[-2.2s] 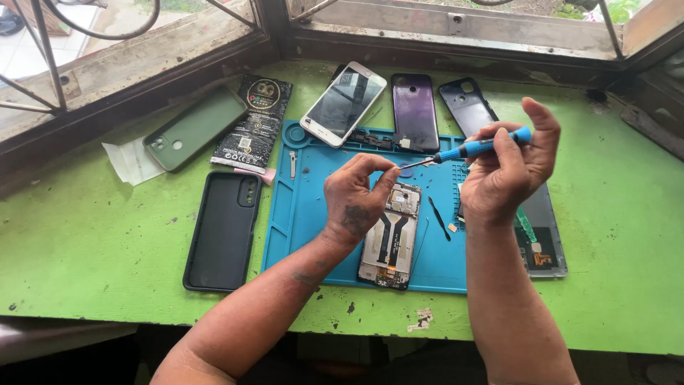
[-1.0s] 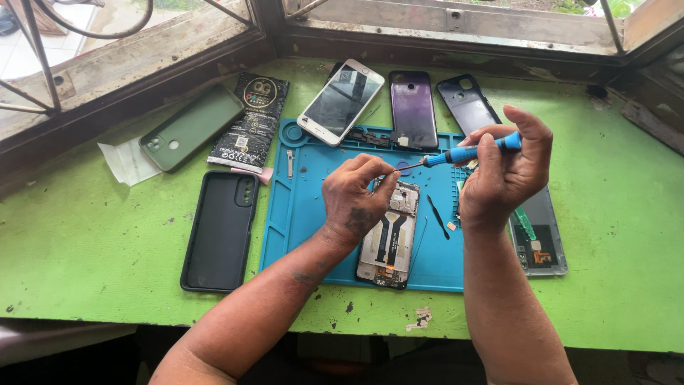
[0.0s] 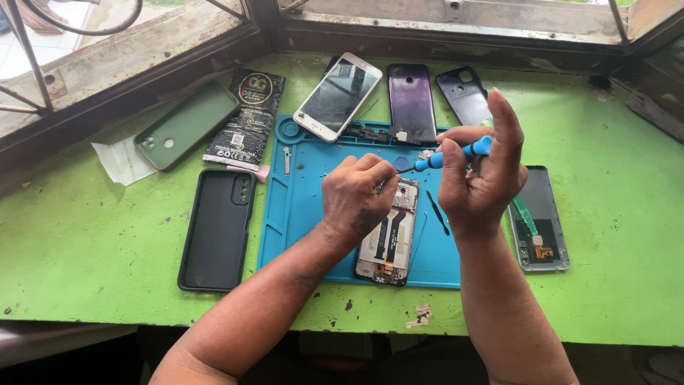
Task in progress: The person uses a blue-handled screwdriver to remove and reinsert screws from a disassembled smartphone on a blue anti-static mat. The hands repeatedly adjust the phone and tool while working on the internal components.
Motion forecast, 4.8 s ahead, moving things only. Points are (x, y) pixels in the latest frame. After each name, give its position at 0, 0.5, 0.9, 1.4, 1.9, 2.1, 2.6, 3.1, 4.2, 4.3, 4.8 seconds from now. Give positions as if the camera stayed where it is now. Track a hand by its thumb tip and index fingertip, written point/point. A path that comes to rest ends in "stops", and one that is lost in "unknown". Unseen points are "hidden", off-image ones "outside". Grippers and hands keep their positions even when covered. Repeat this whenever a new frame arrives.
blue-handled screwdriver: (447, 157) (449, 151) (452, 149) (464, 147) (433, 147) (422, 150) (414, 154) (409, 156) stops
left hand: (393, 173)/(390, 183) (395, 174)/(392, 181) (397, 172)/(395, 178) (401, 177)/(392, 174) (439, 269)/(448, 246) (434, 268)/(450, 237) (435, 268)/(450, 228) (432, 268)/(447, 227) stops
right hand: (454, 139)/(498, 98) (446, 141)/(502, 95) (452, 137)/(514, 93) (470, 133)/(541, 92) (442, 136)/(476, 94) (429, 140)/(455, 99) (416, 146)/(435, 107) (411, 147)/(427, 110) (409, 147)/(421, 110) stops

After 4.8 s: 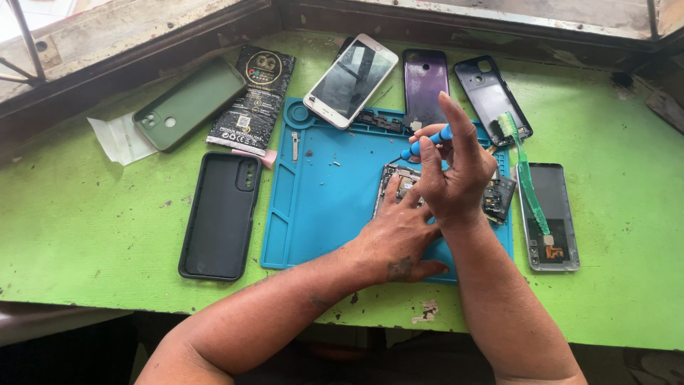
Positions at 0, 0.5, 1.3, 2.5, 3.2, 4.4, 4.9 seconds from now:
right hand: (427, 137)/(445, 100) (427, 137)/(444, 100) (422, 136)/(431, 105) (414, 139)/(420, 105) (413, 138)/(412, 121) (423, 130)/(414, 110) (428, 128)/(424, 110)

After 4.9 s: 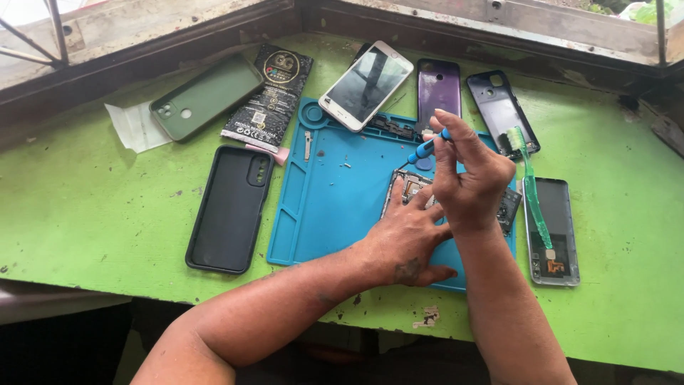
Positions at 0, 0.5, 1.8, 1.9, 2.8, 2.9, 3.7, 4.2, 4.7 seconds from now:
right hand: (442, 135)/(440, 117) (431, 137)/(434, 120) (428, 141)/(430, 124) (428, 142)/(432, 124) (429, 140)/(430, 125) (434, 142)/(431, 122) (436, 141)/(434, 122) (439, 140)/(437, 122) (432, 139)/(437, 122)

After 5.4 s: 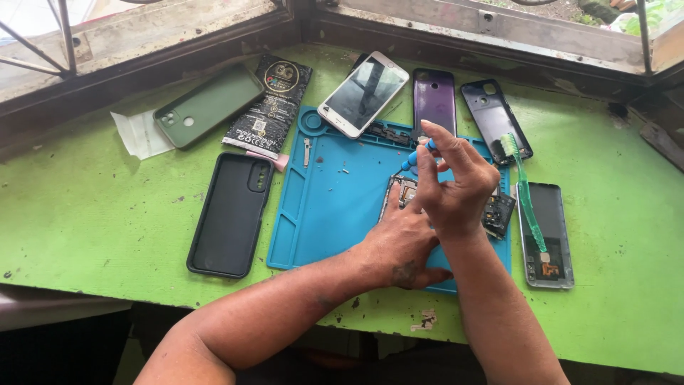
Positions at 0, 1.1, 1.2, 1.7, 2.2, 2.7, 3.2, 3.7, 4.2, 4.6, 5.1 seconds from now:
blue-handled screwdriver: (415, 157) (425, 155) (428, 154) (382, 171) (381, 170) (379, 169) (466, 150) (496, 160) stops
left hand: (447, 271)/(459, 230) (449, 274)/(459, 232) (448, 273)/(460, 230) (451, 274)/(456, 218) (452, 273)/(446, 222) (453, 271)/(443, 228) (459, 263)/(459, 232) (422, 179)/(420, 168) (417, 175)/(425, 174) (427, 182)/(424, 177) (427, 181)/(424, 178)
right hand: (426, 145)/(425, 127) (435, 144)/(439, 120) (443, 142)/(451, 118) (394, 171)/(401, 165) (394, 167)/(398, 161) (391, 168)/(394, 164) (498, 142)/(520, 120) (533, 145)/(550, 127) (533, 146)/(554, 125) (532, 146)/(554, 123) (535, 147)/(561, 124)

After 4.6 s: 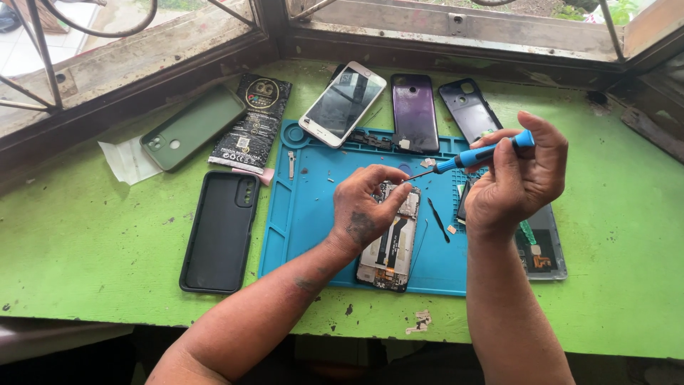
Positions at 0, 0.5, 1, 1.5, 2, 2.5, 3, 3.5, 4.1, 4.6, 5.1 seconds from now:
blue-handled screwdriver: (470, 157) (474, 158) (467, 159) (466, 158) (461, 161) (451, 158) (456, 157) (467, 154) (432, 163) (444, 157) (469, 171)
left hand: (408, 185)/(405, 181) (409, 184)/(406, 181) (410, 186)/(405, 182) (410, 186)/(405, 182) (408, 186)/(405, 185) (404, 187)/(400, 190) (405, 185)/(403, 185) (407, 187)/(401, 184) (447, 299)/(450, 270) (435, 296)/(450, 261) (402, 194)/(401, 183)
right hand: (502, 142)/(520, 119) (506, 144)/(526, 119) (494, 143)/(506, 119) (495, 141)/(507, 116) (489, 140)/(501, 115) (463, 140)/(485, 111) (471, 137)/(496, 109) (491, 135)/(520, 102) (444, 148)/(459, 119) (461, 141)/(478, 112) (490, 158)/(509, 132)

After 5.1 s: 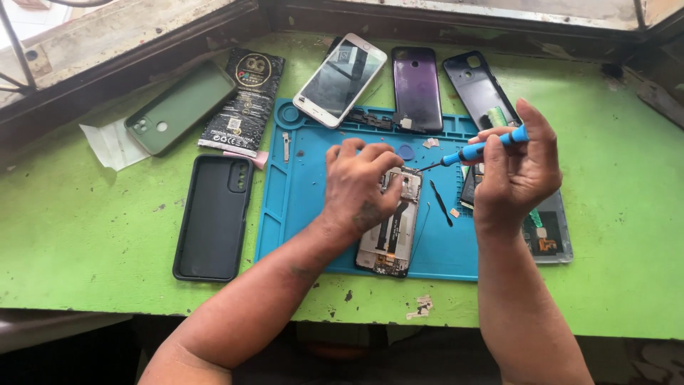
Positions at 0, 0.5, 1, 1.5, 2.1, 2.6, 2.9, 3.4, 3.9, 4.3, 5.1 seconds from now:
blue-handled screwdriver: (472, 151) (466, 162) (461, 162) (457, 161) (451, 163) (448, 163) (448, 162) (449, 169) stops
left hand: (401, 177)/(400, 164) (404, 192)/(403, 175) stops
right hand: (495, 136)/(517, 107) (480, 142)/(491, 115) (475, 142)/(483, 116) (470, 141)/(474, 116) (459, 144)/(460, 123) (451, 145)/(458, 124) (453, 149)/(457, 125) (450, 149)/(453, 138) (445, 151)/(450, 121) (443, 151)/(446, 128) (450, 146)/(455, 130)

